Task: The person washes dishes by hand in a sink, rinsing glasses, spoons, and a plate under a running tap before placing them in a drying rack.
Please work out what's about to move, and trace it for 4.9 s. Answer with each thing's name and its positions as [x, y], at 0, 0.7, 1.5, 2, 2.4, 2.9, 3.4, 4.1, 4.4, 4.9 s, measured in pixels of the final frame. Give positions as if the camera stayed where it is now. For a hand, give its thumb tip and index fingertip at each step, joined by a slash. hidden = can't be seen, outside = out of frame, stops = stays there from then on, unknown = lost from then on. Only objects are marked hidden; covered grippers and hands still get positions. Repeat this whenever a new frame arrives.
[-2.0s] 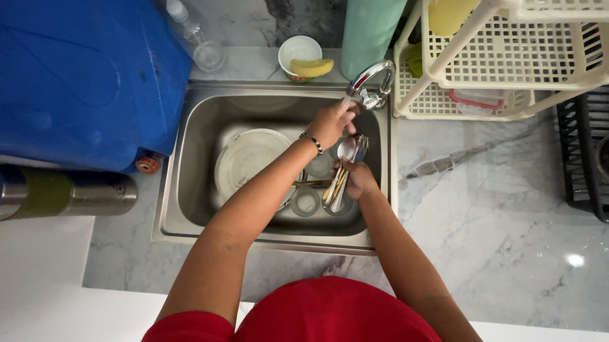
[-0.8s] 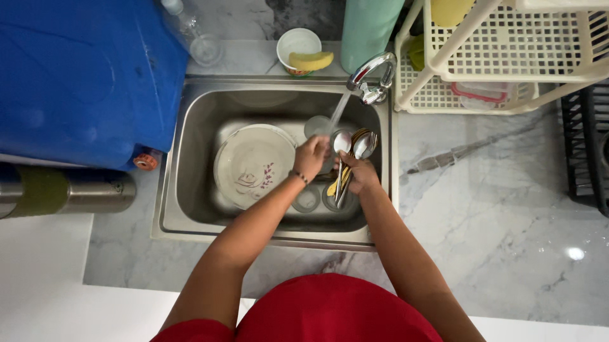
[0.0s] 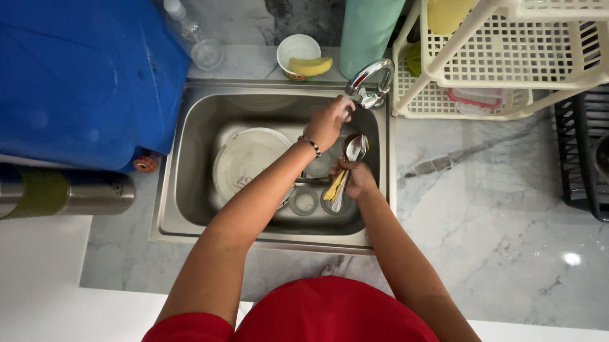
silver spoon: [343, 116] [344, 116] [344, 116] [341, 113] [323, 150] [309, 181] hidden hidden hidden hidden
silver spoon: hidden hidden hidden hidden hidden [349, 155] [340, 166] [350, 114] stops
left hand: [353, 111]/[359, 103] [352, 107]/[357, 100] [358, 97]/[361, 111] [355, 99]/[355, 92] [324, 158]/[325, 140] [340, 185]/[342, 178] [355, 143]/[345, 131] [357, 98]/[374, 95] [369, 101]/[370, 104] [364, 99]/[371, 88]
right hand: [334, 158]/[334, 159] [341, 154]/[326, 153] [338, 153]/[326, 154] [341, 152]/[334, 157] [345, 153]/[341, 153] [340, 153]/[344, 152] [332, 154]/[337, 154] [341, 152]/[332, 154] [335, 155]/[331, 152] [335, 155]/[332, 158]

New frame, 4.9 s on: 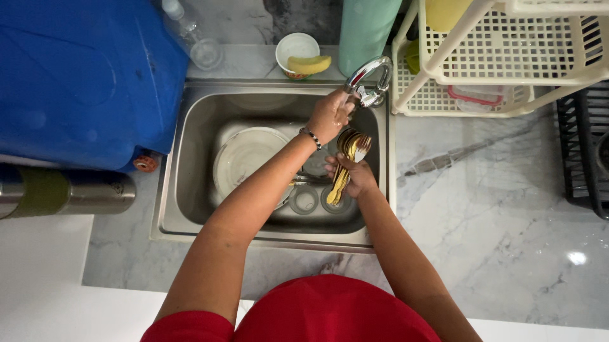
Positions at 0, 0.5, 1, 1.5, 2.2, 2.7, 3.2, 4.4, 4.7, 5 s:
silver spoon: [344, 112] [346, 114] [326, 126] [318, 177] hidden hidden hidden hidden hidden hidden
gold spoon: hidden hidden [342, 151] [345, 150] [342, 151] [333, 141] [336, 133] [340, 121] [318, 135] [312, 164]
left hand: [363, 97]/[370, 86] [356, 102]/[359, 114] [333, 124]/[340, 109] [343, 168]/[341, 177] [341, 139]/[341, 133] [351, 124]/[353, 108] [359, 105]/[367, 100] [360, 129]/[349, 131] [332, 126]/[332, 128] [311, 169]/[313, 169]

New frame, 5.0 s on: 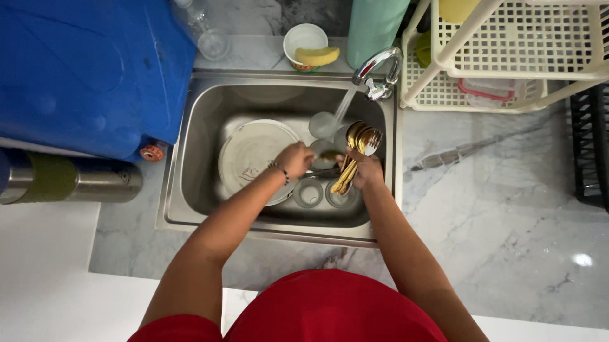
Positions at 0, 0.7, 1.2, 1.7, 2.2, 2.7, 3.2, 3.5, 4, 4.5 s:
gold spoon: hidden [350, 143] [337, 152] [339, 125] [350, 114] [352, 110] [348, 114] [347, 109] [322, 141] [324, 171]
left hand: [318, 161]/[319, 161] [337, 155]/[335, 157] [363, 132]/[365, 114] [362, 101]/[366, 100] [370, 99]/[383, 85] [370, 96]/[381, 89] [361, 98]/[372, 93] [367, 106]/[361, 103] [311, 160]/[317, 154] [329, 171]/[332, 169]

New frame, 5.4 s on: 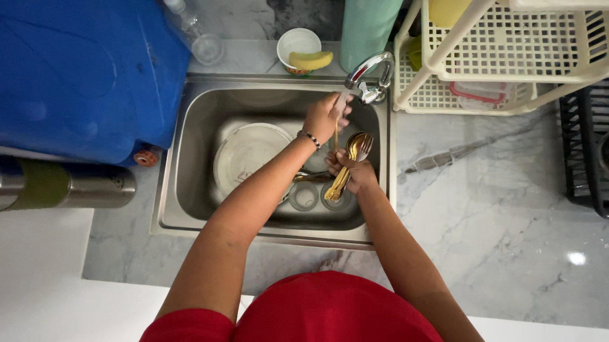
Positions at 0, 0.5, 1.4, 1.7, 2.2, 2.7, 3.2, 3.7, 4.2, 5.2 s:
gold spoon: [336, 133] [336, 127] [336, 122] [320, 134] [320, 175] hidden hidden hidden hidden hidden
silver fork: hidden [361, 153] [362, 153] [356, 150] [347, 146] [337, 141] [343, 140] [332, 136] [334, 130] [343, 124]
left hand: [345, 104]/[358, 93] [352, 91]/[364, 96] [349, 123]/[349, 111] [335, 126]/[334, 122] [324, 177]/[326, 174] [356, 136]/[350, 111] [358, 125]/[359, 123] [359, 98]/[363, 104] [365, 105]/[369, 99] [359, 122]/[353, 120]
right hand: [333, 152]/[337, 151] [334, 149]/[337, 152] [336, 150]/[340, 153] [341, 151]/[339, 149] [354, 149]/[342, 146] [350, 151]/[336, 154] [348, 147]/[338, 154] [343, 156]/[336, 157] [340, 155]/[334, 153] [336, 150]/[337, 151]

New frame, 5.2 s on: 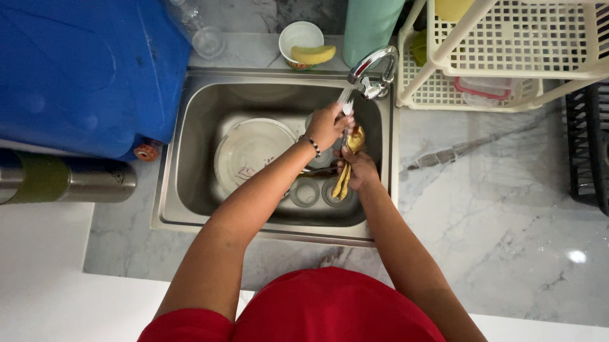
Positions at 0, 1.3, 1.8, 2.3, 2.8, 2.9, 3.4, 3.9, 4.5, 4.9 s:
silver fork: [345, 120] [310, 174] hidden hidden hidden hidden hidden hidden hidden hidden
gold spoon: hidden hidden [342, 140] [339, 128] [342, 120] [342, 118] [340, 120] [339, 117] [340, 118] [342, 114]
left hand: [361, 117]/[355, 116] [342, 170]/[344, 174] [366, 142]/[350, 126] [357, 103]/[359, 99] [361, 96]/[369, 79] [356, 109]/[366, 82] [357, 112]/[365, 86] [353, 118]/[348, 83] [354, 115]/[343, 113] [356, 119]/[348, 125]

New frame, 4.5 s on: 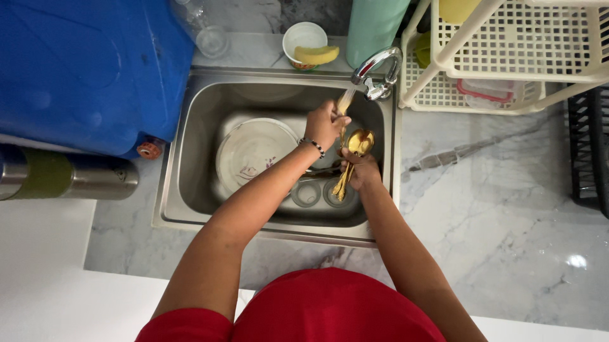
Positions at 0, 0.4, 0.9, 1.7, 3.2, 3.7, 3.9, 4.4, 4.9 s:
gold spoon: [343, 119] [345, 114] [337, 113] [325, 173] hidden hidden hidden hidden hidden
gold spoon: hidden hidden hidden hidden [347, 125] [347, 124] [349, 120] [339, 112] [323, 164]
left hand: [357, 115]/[346, 114] [359, 119]/[351, 126] [341, 133]/[336, 123] [335, 159]/[331, 163] [367, 102]/[361, 89] [368, 110]/[361, 105] [366, 115]/[355, 113] [350, 126]/[349, 122] [328, 166]/[331, 160]
right hand: [337, 148]/[345, 149] [336, 147]/[346, 149] [345, 145]/[341, 148] [345, 145]/[346, 144] [337, 146]/[345, 147] [339, 146]/[349, 148] [339, 146]/[349, 148] [340, 144]/[344, 147] [361, 144]/[349, 139]

